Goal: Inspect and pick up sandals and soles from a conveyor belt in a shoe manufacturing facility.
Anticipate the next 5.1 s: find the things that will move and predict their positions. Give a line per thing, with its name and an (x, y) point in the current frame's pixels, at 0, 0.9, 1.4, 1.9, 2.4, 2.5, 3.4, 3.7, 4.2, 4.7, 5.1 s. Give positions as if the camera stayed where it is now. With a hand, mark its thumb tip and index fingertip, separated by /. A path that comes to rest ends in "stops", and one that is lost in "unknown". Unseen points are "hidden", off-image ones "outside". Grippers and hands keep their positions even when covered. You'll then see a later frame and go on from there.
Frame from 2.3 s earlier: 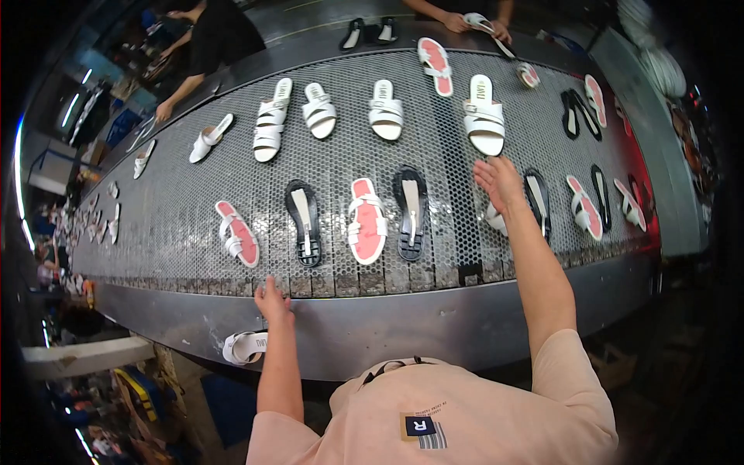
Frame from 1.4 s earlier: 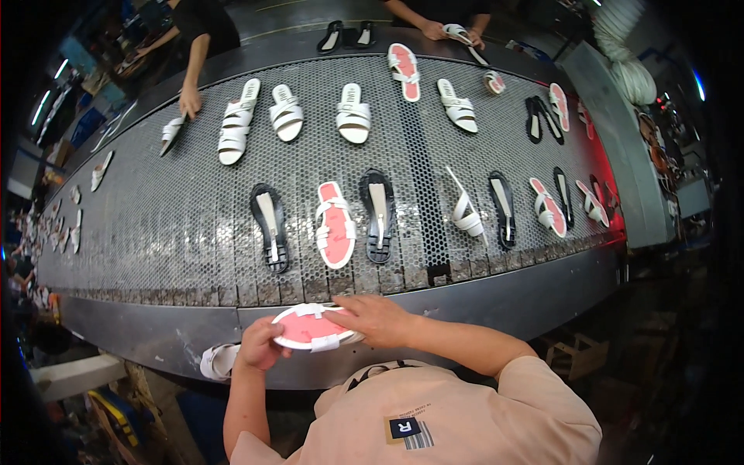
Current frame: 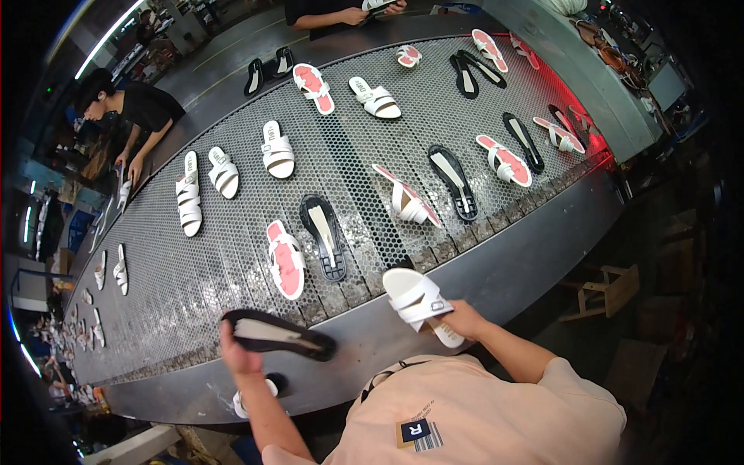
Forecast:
white sandal upper with pink underside: (421, 306) (386, 308) (394, 303) (400, 304) (408, 308) (411, 310) (428, 291) (438, 284) (462, 277) (474, 272) (481, 269)
black sole with beige strip: (279, 335) (366, 294) (374, 291) (381, 294) (394, 301) (399, 302) (414, 298) (425, 293) (441, 294) (449, 294) (453, 291)
left hand: (224, 323)/(230, 309) (355, 290)/(350, 275) (358, 286)/(359, 276) (367, 291)/(362, 281) (375, 300)/(369, 296) (383, 305)/(377, 300) (441, 303)/(436, 277) (444, 303)/(441, 274) (451, 307)/(447, 274) (460, 307)/(454, 277) (467, 303)/(461, 274)
right hand: (435, 316)/(430, 313) (401, 321)/(398, 321) (408, 318)/(403, 317) (414, 320)/(410, 318) (419, 319)/(416, 318) (421, 319)/(420, 319) (445, 292)/(448, 295) (458, 287)/(454, 258) (465, 303)/(451, 276) (471, 303)/(456, 279) (471, 286)/(462, 268)

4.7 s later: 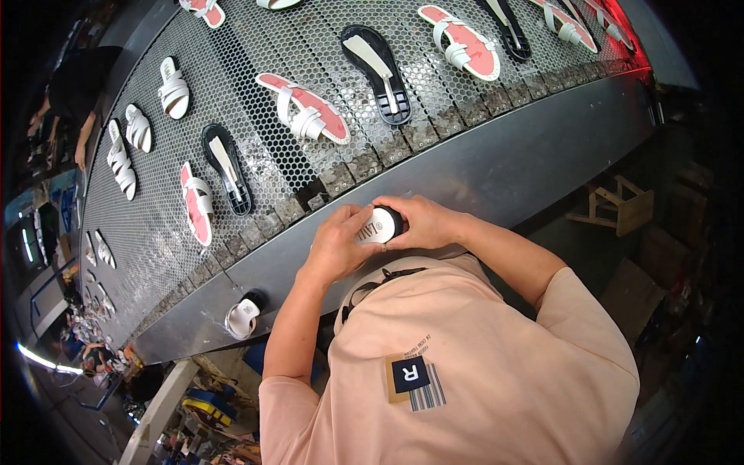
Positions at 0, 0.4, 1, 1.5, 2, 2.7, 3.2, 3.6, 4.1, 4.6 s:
white sandal upper with pink underside: (363, 229) (371, 225) (384, 219) (385, 202) (392, 193) (414, 166) (413, 71) outside stops
black sole with beige strip: (370, 226) (377, 220) (389, 210) (389, 193) (393, 186) (417, 159) hidden hidden hidden hidden
white sandal upper with pink underside: (196, 203) (196, 203) (196, 203) (196, 203) (196, 203) (196, 203) (196, 203) (199, 203) (269, 246) (446, 186)
left hand: (378, 248)/(371, 208) (388, 243)/(381, 204) (401, 190)/(392, 175) (389, 183)/(379, 174) (391, 169)/(378, 162) (410, 208)/(401, 194) (345, 189)/(332, 183) (205, 235)/(215, 235) (226, 266)/(222, 252) (239, 153)/(228, 155)
right hand: (388, 247)/(373, 211) (393, 222)/(385, 194) (413, 173)/(405, 155) (405, 154)/(395, 153) (397, 191)/(395, 197) (421, 161)/(411, 163) (440, 112)/(428, 91) (409, 29)/(413, 19) (342, 227)/(289, 194) (474, 204)/(464, 195)

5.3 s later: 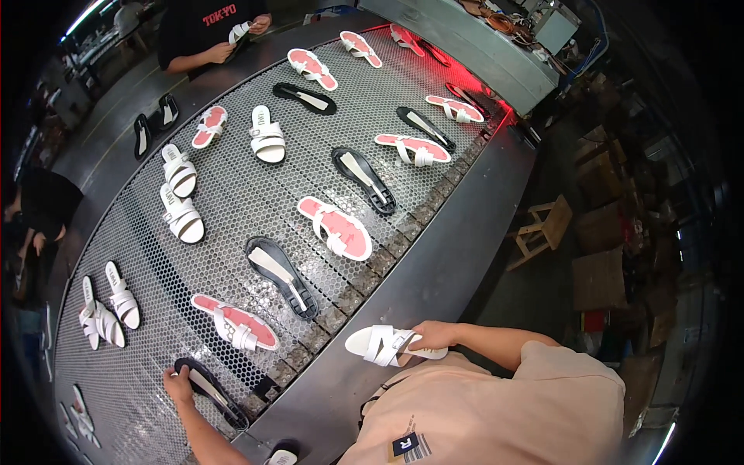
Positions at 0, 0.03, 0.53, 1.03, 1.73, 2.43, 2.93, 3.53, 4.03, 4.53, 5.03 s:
white sandal upper with pink underside: (393, 344) (393, 345) (402, 320) (379, 315) (367, 324) (376, 318) (389, 318) (391, 310) (402, 296) (419, 281) (425, 274)
black sole with beige strip: (210, 392) (209, 393) (210, 407) (339, 337) (336, 317) (343, 312) (366, 311) (379, 308) (392, 299) (407, 292) (413, 287)
left hand: (183, 367)/(174, 369) (182, 368)/(174, 370) (157, 420)/(164, 403) (293, 341)/(290, 322) (329, 322)/(311, 311) (330, 318)/(320, 310) (355, 323)/(346, 319) (349, 338)/(330, 337) (416, 303)/(406, 278) (422, 300)/(407, 276) (427, 296)/(414, 272)
right hand: (411, 350)/(409, 344) (412, 350)/(410, 344) (414, 324)/(410, 324) (393, 316)/(389, 322) (381, 326)/(380, 334) (388, 323)/(387, 330) (398, 321)/(393, 325) (407, 294)/(411, 297) (425, 289)/(409, 268) (434, 292)/(409, 271) (439, 287)/(413, 265)

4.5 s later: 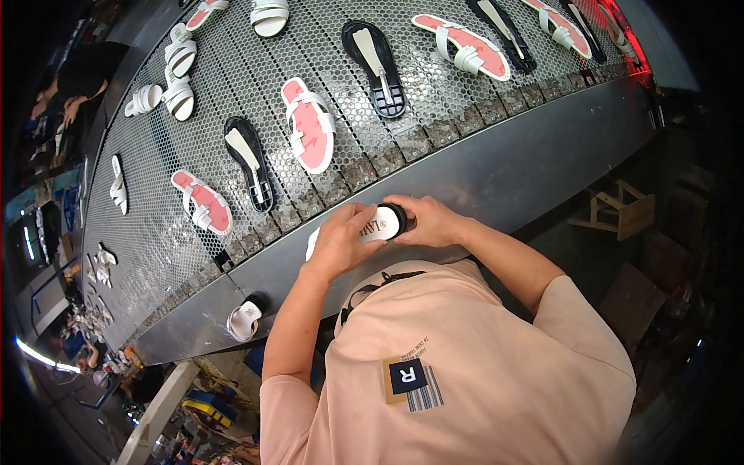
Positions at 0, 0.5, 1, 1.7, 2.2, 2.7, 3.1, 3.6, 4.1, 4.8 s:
white sandal upper with pink underside: (359, 231) (367, 228) (382, 222) (394, 215) (396, 201) (412, 183) (418, 174) (409, 117) outside outside
black sole with beige strip: (369, 226) (377, 223) (393, 215) (409, 202) (411, 187) (426, 172) (432, 163) hidden hidden hidden
white sandal upper with pink underside: (201, 202) (201, 202) (201, 202) (201, 202) (201, 202) (201, 202) (201, 202) (201, 202) (198, 207) (344, 226)
left hand: (378, 244)/(374, 209) (387, 242)/(384, 207) (407, 237)/(402, 199) (415, 177)/(411, 174) (411, 152)/(406, 153) (404, 224)/(400, 202) (415, 208)/(414, 199) (397, 182)/(388, 173) (224, 222)/(232, 225) (292, 242)/(308, 236)
right hand: (400, 241)/(385, 201) (408, 239)/(391, 197) (415, 210)/(408, 190) (431, 150)/(419, 145) (412, 187)/(403, 186) (429, 167)/(416, 163) (436, 154)/(423, 153) (438, 155)/(427, 139) (389, 57)/(392, 40) (407, 212)/(366, 199)

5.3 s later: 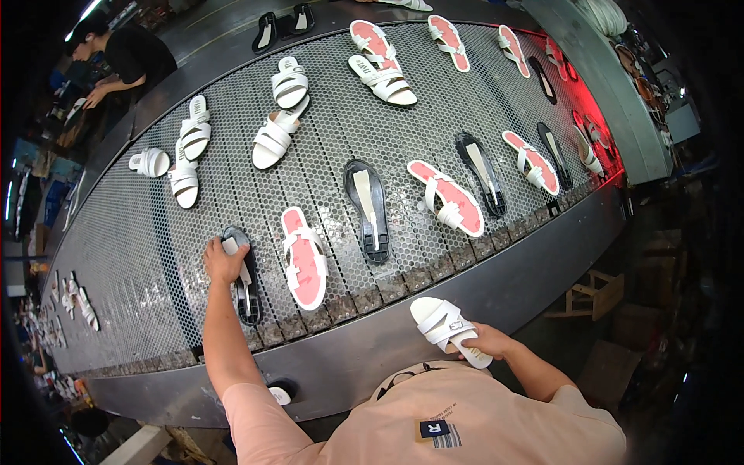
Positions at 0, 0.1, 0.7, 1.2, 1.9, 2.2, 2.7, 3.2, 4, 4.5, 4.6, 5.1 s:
white sandal upper with pink underside: (449, 330) (448, 332) (470, 318) (451, 307) (450, 304) (454, 301) (461, 301) (470, 307) (477, 300) (497, 288) (502, 288) (522, 280)
black sole with beige strip: (242, 277) (243, 273) (239, 329) (401, 308) (417, 285) (420, 284) (422, 284) (438, 293) (452, 294) (469, 290) (473, 290) (489, 289)
left hand: (244, 249)/(213, 239) (247, 247)/(217, 236) (178, 332)/(186, 313) (368, 287)/(377, 274) (410, 286)/(396, 268) (410, 283)/(400, 267) (417, 284)/(407, 270) (422, 298)/(413, 293) (406, 304)/(397, 300) (485, 305)/(487, 277) (487, 304)/(490, 276) (495, 303)/(496, 275)
right hand: (462, 345)/(455, 333) (460, 346)/(455, 336) (472, 320)/(466, 319) (450, 313)/(443, 312) (443, 317)/(435, 314) (447, 315)/(439, 312) (452, 315)/(445, 313) (456, 315)/(452, 314) (482, 294)/(481, 297) (493, 302)/(489, 278) (496, 298)/(493, 268) (504, 303)/(493, 276)

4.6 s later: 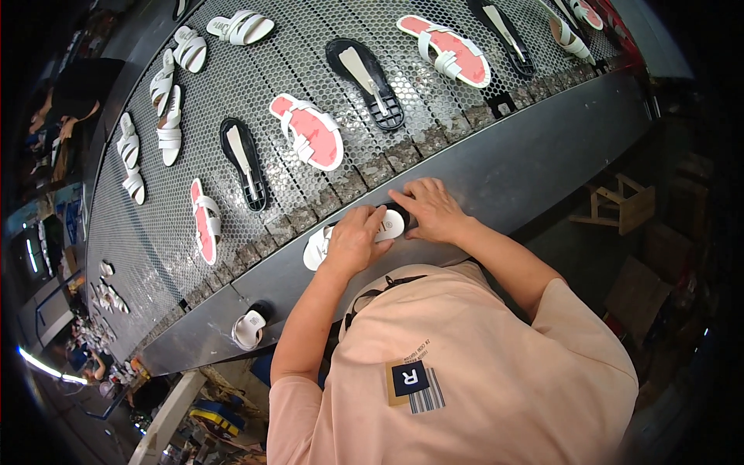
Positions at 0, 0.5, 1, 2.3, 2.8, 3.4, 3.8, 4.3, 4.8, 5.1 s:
white sandal upper with pink underside: (352, 237) (373, 228) (385, 223) (468, 183) (443, 176) (459, 159) (476, 146) outside outside outside
black sole with beige strip: (364, 227) (376, 227) (384, 223) (411, 202) (407, 187) (428, 171) (435, 162) hidden hidden hidden
white sandal upper with pink underside: (205, 221) (205, 221) (205, 221) (205, 221) (205, 221) (205, 221) (205, 221) (205, 221) (201, 229) (243, 240)
left hand: (387, 242)/(384, 208) (388, 243)/(386, 208) (396, 240)/(395, 205) (423, 167)/(414, 156) (405, 171)/(397, 169) (420, 224)/(415, 205) (422, 203)/(418, 194) (332, 210)/(327, 205) (203, 258)/(208, 255) (209, 279)/(206, 268)
right hand: (407, 232)/(396, 196) (404, 242)/(388, 208) (412, 238)/(395, 204) (431, 153)/(423, 156) (412, 194)/(408, 195) (430, 173)/(418, 171) (444, 163)/(430, 163) (416, 90)/(403, 78) (394, 99)/(393, 83) (381, 188)/(339, 128)

